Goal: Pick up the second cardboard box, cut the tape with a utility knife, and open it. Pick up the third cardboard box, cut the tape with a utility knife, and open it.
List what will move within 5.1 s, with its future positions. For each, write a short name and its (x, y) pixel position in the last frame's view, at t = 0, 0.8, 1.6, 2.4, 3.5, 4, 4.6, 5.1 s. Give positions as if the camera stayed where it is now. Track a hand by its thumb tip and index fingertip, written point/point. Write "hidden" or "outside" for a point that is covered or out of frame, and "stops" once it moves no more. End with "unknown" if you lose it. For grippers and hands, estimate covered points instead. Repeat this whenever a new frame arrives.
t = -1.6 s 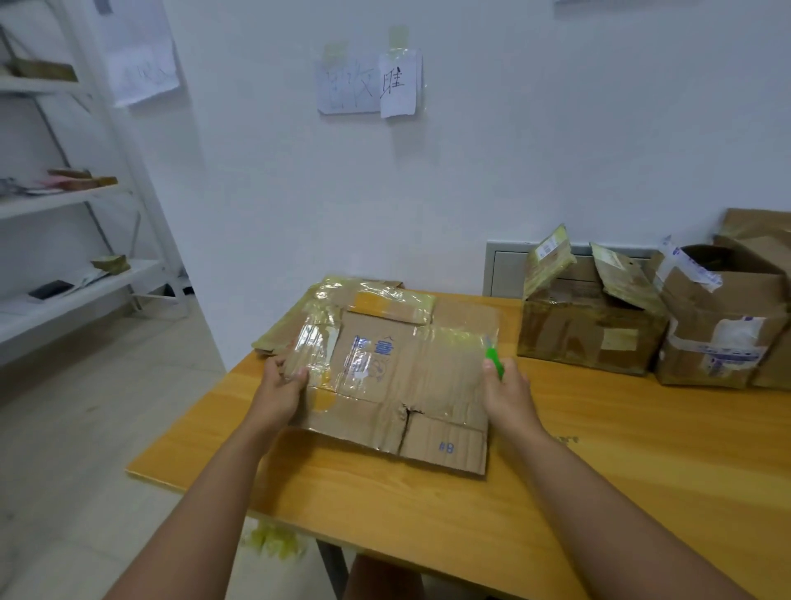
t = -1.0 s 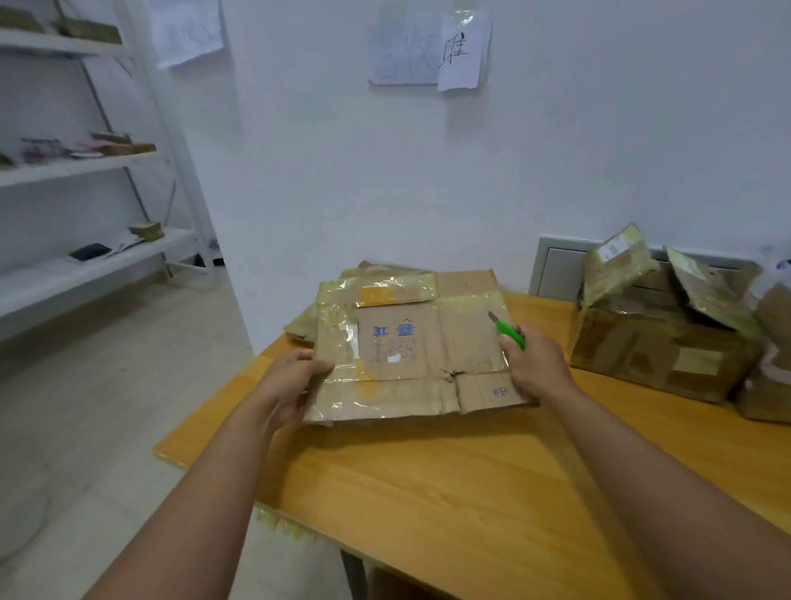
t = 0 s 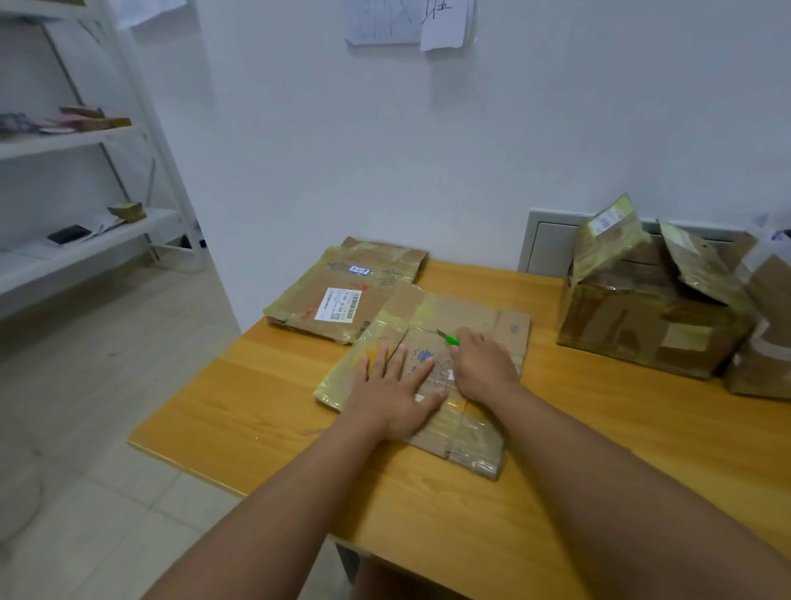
flattened cardboard box with blue print: (430, 369) (421, 301) (368, 300) (358, 286) (353, 281) stops
green utility knife: (451, 339) (450, 261) (378, 267) (410, 278) (693, 397) (738, 393) (769, 352) (697, 250)
taped cardboard box with black characters: (653, 309) (653, 309) (653, 309) (653, 309) (653, 309) (576, 319) (560, 308) (540, 325)
left hand: (441, 389)/(430, 354) (372, 274)/(340, 246) (360, 296)/(350, 278) (378, 301)/(369, 281) (610, 328)/(619, 281) (553, 315)/(561, 303) (672, 354)/(605, 311) (542, 362)/(544, 320)
right hand: (452, 344)/(457, 343) (453, 265)/(452, 262) (375, 271)/(383, 274) (408, 279)/(413, 283) (695, 406)/(692, 403) (739, 395)/(728, 389) (750, 345)/(748, 343) (698, 260)/(681, 262)

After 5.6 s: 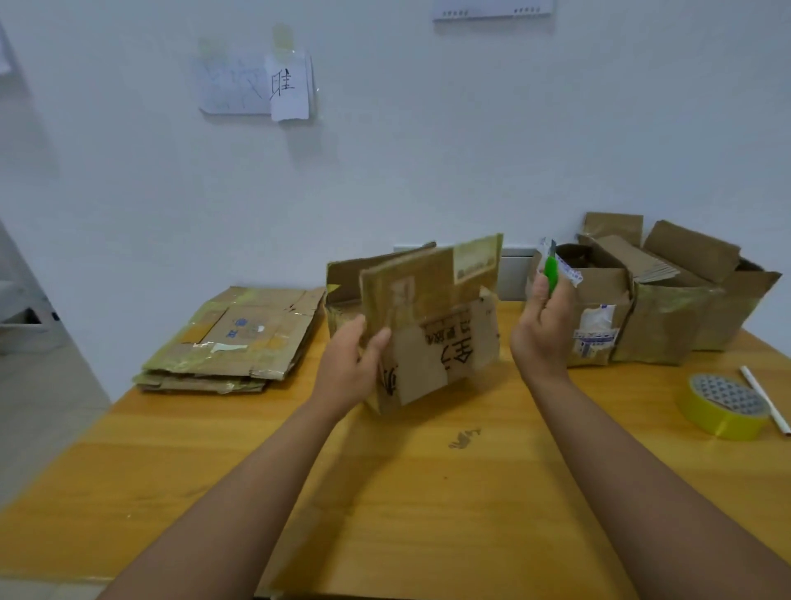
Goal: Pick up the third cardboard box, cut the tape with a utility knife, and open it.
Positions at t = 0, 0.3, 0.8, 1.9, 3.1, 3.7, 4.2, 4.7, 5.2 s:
green utility knife: (551, 270) (543, 292) (526, 266) (475, 326) (423, 310) (401, 303) stops
taped cardboard box with black characters: (418, 328) (419, 291) (434, 325) (415, 386) (418, 398) (417, 407) stops
left hand: (386, 327)/(386, 326) (335, 265)/(338, 275) (356, 262)/(370, 261) (367, 336)/(335, 327) (404, 350)/(376, 320) (402, 353)/(384, 315) stops
right hand: (544, 277)/(533, 278) (538, 299)/(525, 304) (527, 272)/(525, 290) (487, 339)/(486, 349) (398, 321)/(405, 309) (392, 305)/(387, 301) (390, 298)/(386, 301) stops

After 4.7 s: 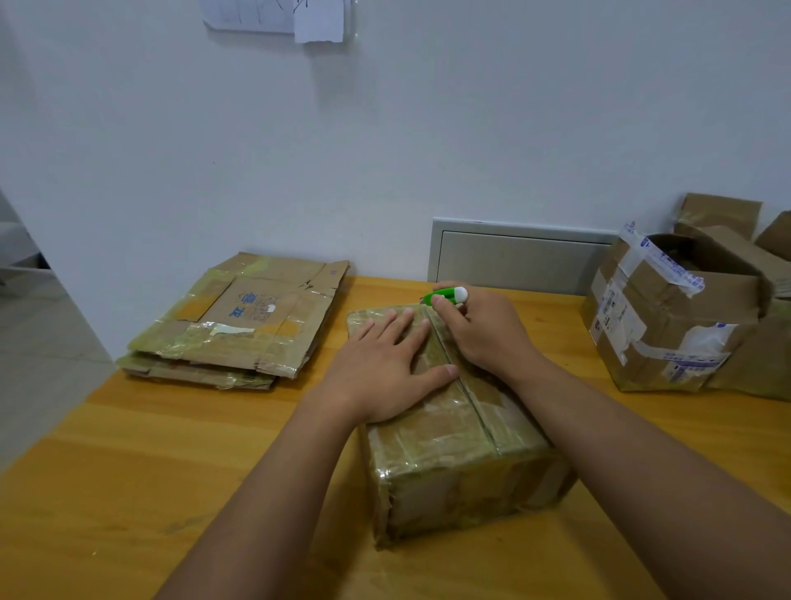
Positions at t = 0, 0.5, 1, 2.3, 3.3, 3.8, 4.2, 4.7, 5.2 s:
green utility knife: (445, 296) (445, 300) (449, 301) (462, 326) (482, 365) (509, 380) (528, 405) (541, 414) (533, 431)
left hand: (454, 365)/(430, 311) (455, 365)/(431, 312) (455, 366)/(430, 312) (439, 359)/(416, 314) (486, 432)/(445, 385) (493, 466)/(447, 363) (492, 467)/(447, 364) (489, 466)/(449, 360) (484, 456)/(447, 357)
right hand: (438, 291)/(430, 295) (440, 293)/(433, 299) (442, 296)/(441, 311) (452, 320)/(475, 357) (470, 355)/(494, 396) (496, 373)/(509, 413) (518, 399)/(511, 417) (535, 408)/(514, 413) (523, 424)/(509, 422)

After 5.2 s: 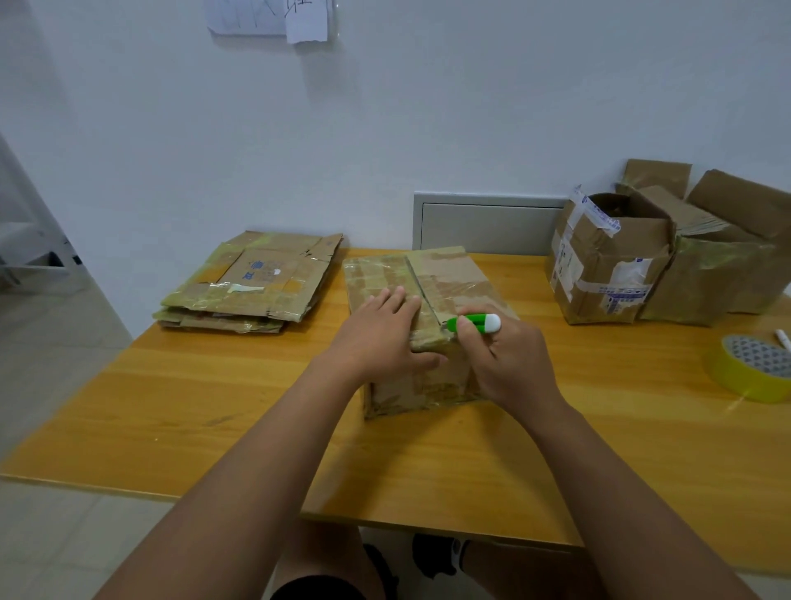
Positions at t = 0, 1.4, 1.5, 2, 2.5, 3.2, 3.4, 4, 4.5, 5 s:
green utility knife: (472, 323) (488, 328) (479, 335) (450, 339) (459, 336) (504, 342) (520, 343) (524, 312) (542, 318) (551, 296)
taped cardboard box with black characters: (424, 332) (420, 316) (420, 313) (419, 313) (421, 315) (424, 312) (422, 312) (426, 317) (435, 321) (444, 329)
left hand: (445, 356)/(418, 290) (416, 339)/(416, 282) (414, 332)/(419, 281) (415, 330)/(417, 279) (420, 331)/(419, 280) (420, 331)/(420, 282) (419, 330)/(419, 283) (458, 329)/(438, 286) (485, 310)/(471, 293) (500, 305)/(498, 289)
right hand: (463, 315)/(457, 322) (484, 328)/(469, 304) (473, 340)/(456, 313) (453, 346)/(433, 327) (466, 345)/(444, 325) (511, 357)/(490, 329) (525, 357)/(507, 328) (518, 314)/(521, 277) (532, 309)/(537, 303) (544, 294)/(543, 278)

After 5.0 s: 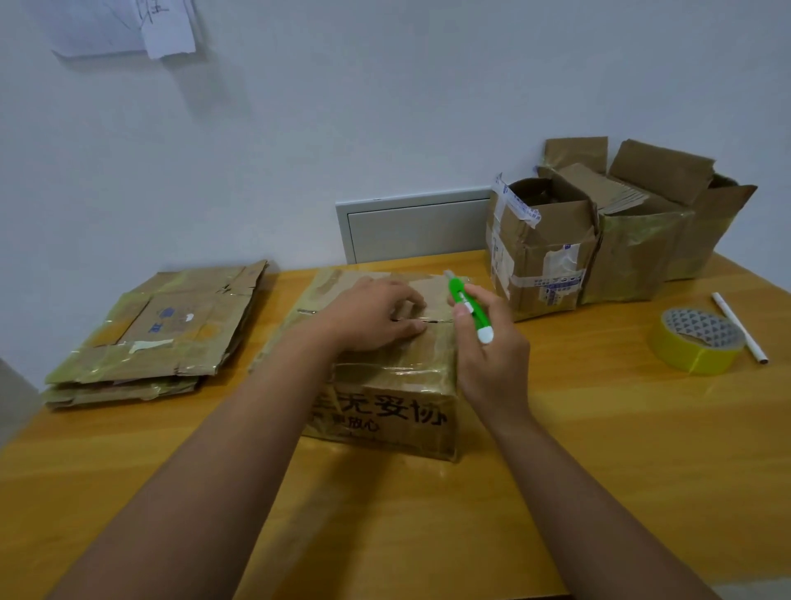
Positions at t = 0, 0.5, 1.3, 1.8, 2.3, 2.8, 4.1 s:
green utility knife: (471, 308) (464, 317) (494, 327) (512, 326) (506, 315) (505, 318) (491, 306)
left hand: (424, 323)/(423, 303) (420, 328)/(433, 291) (429, 312)/(429, 306) (431, 301)/(439, 293) (434, 302)/(440, 293) (435, 301)/(441, 288) (436, 299)/(440, 303)
right hand: (462, 308)/(460, 289) (453, 318)/(455, 296) (480, 329)/(476, 305) (494, 325)/(496, 317) (502, 310)/(486, 318) (506, 307)/(494, 307) (491, 311)/(478, 298)

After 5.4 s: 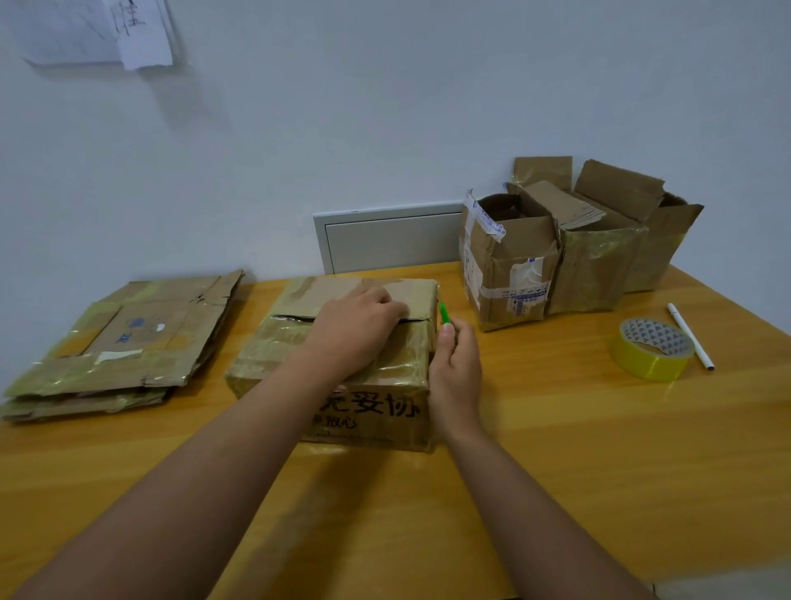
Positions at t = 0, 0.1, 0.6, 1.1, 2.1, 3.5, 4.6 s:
green utility knife: (445, 317) (435, 331) (409, 298) (412, 302) (384, 362) (394, 354) (363, 380)
taped cardboard box with black characters: (341, 361) (334, 364) (330, 355) (346, 333) (355, 340) (347, 341) (343, 332)
left hand: (398, 312)/(408, 301) (391, 319)/(405, 309) (375, 368)/(388, 321) (336, 346)/(299, 310) (335, 347)/(325, 340) (348, 399)/(357, 329) (347, 395)/(354, 327)
right hand: (446, 326)/(438, 319) (435, 339)/(430, 331) (415, 308)/(405, 311) (412, 317)/(404, 316) (381, 368)/(374, 376) (393, 361)/(385, 372) (373, 364)/(365, 373)

